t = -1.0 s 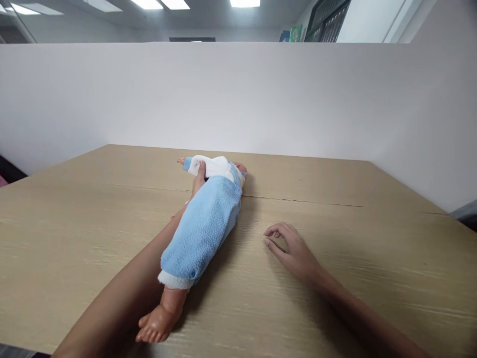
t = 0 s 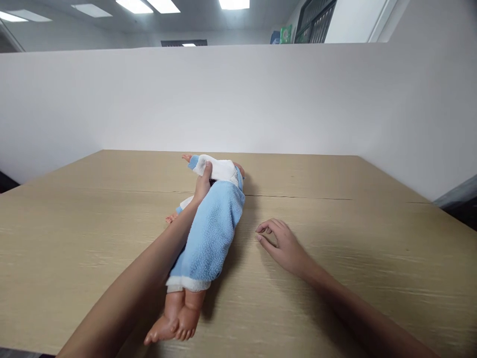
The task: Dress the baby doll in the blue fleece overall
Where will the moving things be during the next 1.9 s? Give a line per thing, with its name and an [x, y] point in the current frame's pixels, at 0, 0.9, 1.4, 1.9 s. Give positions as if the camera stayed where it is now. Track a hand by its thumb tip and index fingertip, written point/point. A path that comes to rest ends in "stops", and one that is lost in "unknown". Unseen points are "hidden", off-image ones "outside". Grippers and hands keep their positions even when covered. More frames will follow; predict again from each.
right hand: [260, 235]/[259, 235] [293, 200]/[277, 201] [295, 207]/[282, 212] [274, 207]/[269, 204]

